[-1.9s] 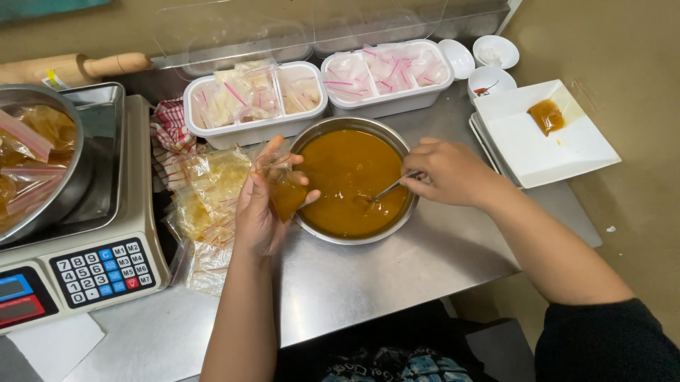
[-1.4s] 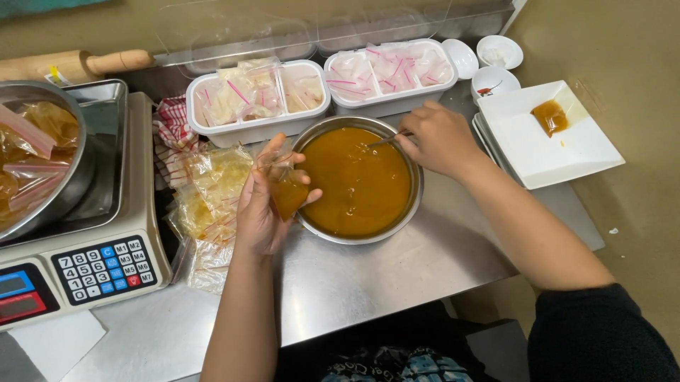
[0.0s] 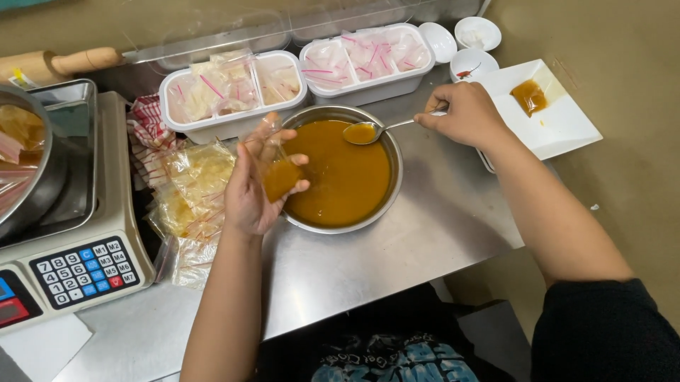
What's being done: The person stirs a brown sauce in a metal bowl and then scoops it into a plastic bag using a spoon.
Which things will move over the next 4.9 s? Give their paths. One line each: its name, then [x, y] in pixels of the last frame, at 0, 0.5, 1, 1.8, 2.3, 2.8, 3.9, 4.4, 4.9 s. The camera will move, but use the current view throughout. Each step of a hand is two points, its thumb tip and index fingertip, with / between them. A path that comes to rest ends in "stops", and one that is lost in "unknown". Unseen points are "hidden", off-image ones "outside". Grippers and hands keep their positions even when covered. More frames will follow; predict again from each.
metal spoon: [395, 125] [402, 130] [411, 137] [415, 141] [416, 141] [406, 135] [353, 116] [374, 60] outside
small clear zip bag with brown sauce: [274, 167] [281, 148] [279, 142] [280, 143] [280, 146] [287, 156] [299, 178] [287, 160] [261, 133]
left hand: [239, 143]/[274, 118] [250, 121]/[292, 94] [249, 118]/[289, 90] [256, 123]/[290, 92] [258, 126]/[290, 96] [278, 148]/[302, 116] [294, 158]/[327, 148] [258, 143]/[304, 109] [215, 105]/[261, 67]
right hand: [424, 116]/[430, 116] [431, 121]/[438, 122] [443, 130]/[449, 131] [446, 133]/[453, 133] [446, 135]/[455, 135] [436, 125]/[454, 127] [375, 101]/[390, 89] [336, 89]/[369, 111] outside/[497, 4]

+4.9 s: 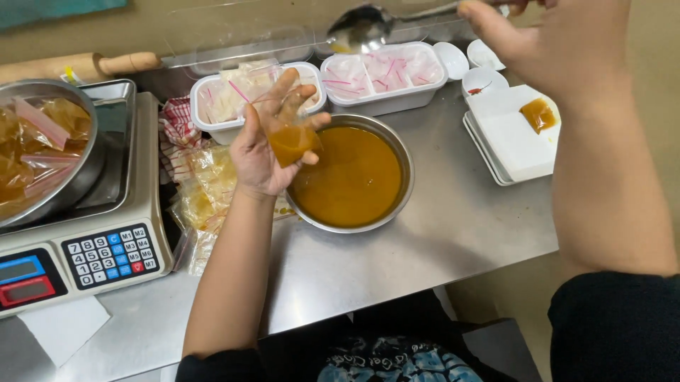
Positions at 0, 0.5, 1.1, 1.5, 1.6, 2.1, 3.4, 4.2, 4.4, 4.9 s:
metal spoon: [420, 16] [383, 159] [359, 152] [375, 130] [373, 130] [366, 166] [388, 138] [364, 170] [364, 171] [380, 156]
small clear zip bag with brown sauce: [288, 132] [269, 128] [258, 178] [264, 176] [262, 176] [263, 176] [270, 178] [275, 177] [284, 178] [286, 183]
left hand: [250, 103]/[293, 72] [226, 101]/[268, 69] [221, 165]/[255, 133] [232, 164]/[265, 134] [231, 164]/[264, 134] [230, 165]/[263, 135] [238, 167]/[272, 139] [242, 168]/[274, 138] [254, 166]/[283, 139] [260, 172]/[291, 145]
right hand: [478, 14]/[509, 25] [404, 152]/[421, 145] [367, 150]/[373, 145] [386, 128]/[395, 126] [384, 131]/[391, 128] [372, 164]/[379, 160] [396, 137]/[407, 133] [372, 170]/[384, 164] [374, 168]/[386, 160] [390, 154]/[402, 148]

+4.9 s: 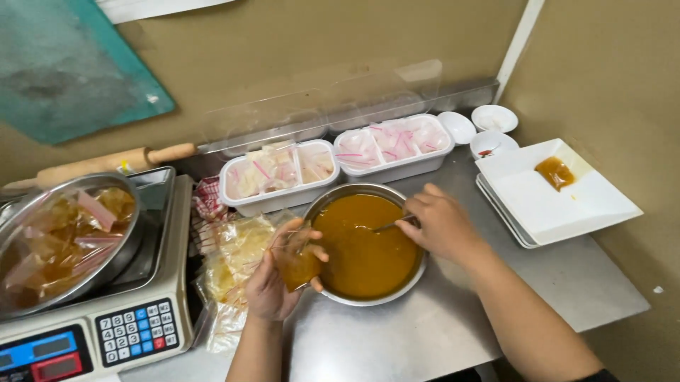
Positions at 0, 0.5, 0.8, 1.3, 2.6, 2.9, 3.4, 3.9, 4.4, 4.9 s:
metal spoon: [390, 225] [402, 214] [395, 223] [386, 249] [387, 229] [386, 238] [393, 221] [413, 207] [421, 205] [422, 204]
small clear zip bag with brown sauce: [295, 260] [291, 262] [293, 264] [289, 263] [286, 261] [286, 260] [288, 259] [291, 259] [315, 231] [318, 226]
left hand: [270, 251]/[300, 224] [263, 254]/[298, 222] [266, 256]/[301, 223] [262, 256]/[293, 221] [257, 254]/[290, 219] [258, 255]/[290, 220] [259, 253]/[292, 221] [263, 252]/[294, 219] [291, 220]/[316, 189] [293, 212]/[318, 183]
right hand: [399, 223]/[412, 217] [411, 214]/[424, 206] [405, 223]/[416, 216] [396, 246]/[403, 238] [394, 228]/[403, 223] [393, 236]/[403, 230] [414, 217]/[427, 212] [435, 202]/[448, 201] [442, 200]/[454, 200] [445, 201]/[455, 197]

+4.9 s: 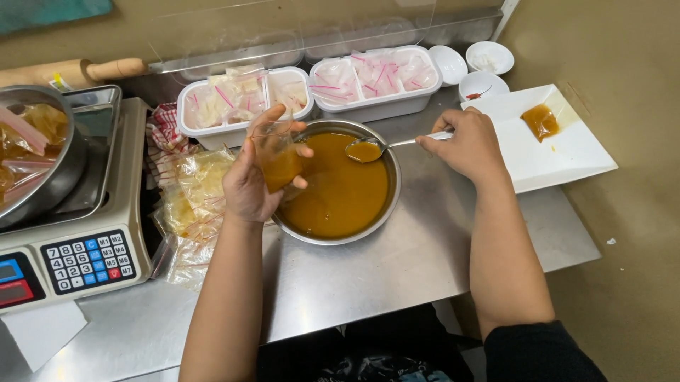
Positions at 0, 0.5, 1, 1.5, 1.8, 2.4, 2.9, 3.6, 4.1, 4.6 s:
metal spoon: [398, 144] [400, 142] [400, 142] [400, 141] [401, 142] [389, 124] [361, 111] [343, 118] [331, 116] [310, 114]
small clear zip bag with brown sauce: [277, 158] [279, 159] [279, 158] [281, 157] [279, 156] [274, 158] [282, 172] stops
left hand: [247, 140]/[280, 109] [251, 139]/[283, 110] [252, 138]/[283, 109] [254, 139]/[284, 110] [258, 138]/[282, 110] [269, 151]/[281, 117] [283, 166]/[295, 129] [289, 162]/[303, 132] [281, 152]/[309, 131] [265, 145]/[301, 123]
right hand: [423, 141]/[434, 138] [427, 138]/[437, 135] [426, 138]/[437, 135] [425, 138]/[436, 137] [423, 139]/[435, 138] [419, 115]/[439, 114] [387, 98]/[414, 97] [364, 105]/[388, 90] [350, 104]/[369, 86] [329, 90]/[355, 80]

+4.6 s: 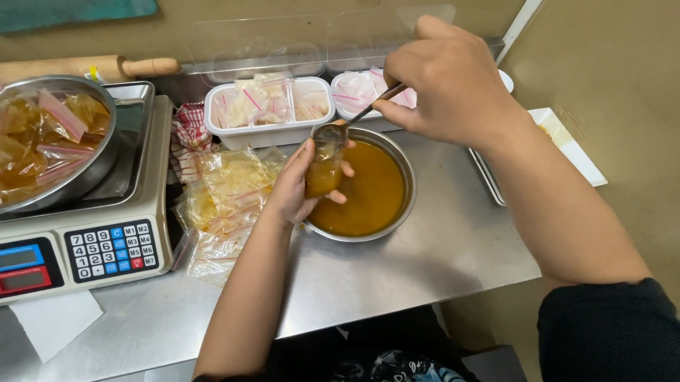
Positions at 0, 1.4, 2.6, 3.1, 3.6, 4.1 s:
metal spoon: [360, 115] [363, 99] [377, 175] [371, 199] [373, 209] [385, 202]
small clear zip bag with brown sauce: [324, 170] [318, 171] [280, 183] [283, 186] [296, 172] [357, 122]
left hand: [311, 141]/[340, 125] [294, 144]/[333, 133] [248, 160]/[294, 141] [250, 161]/[297, 143] [261, 144]/[314, 121] [323, 94]/[373, 70]
right hand: [379, 94]/[406, 86] [388, 84]/[421, 71] [400, 189]/[403, 191] [383, 222]/[380, 216] [379, 265]/[383, 217] [381, 103]/[380, 83]

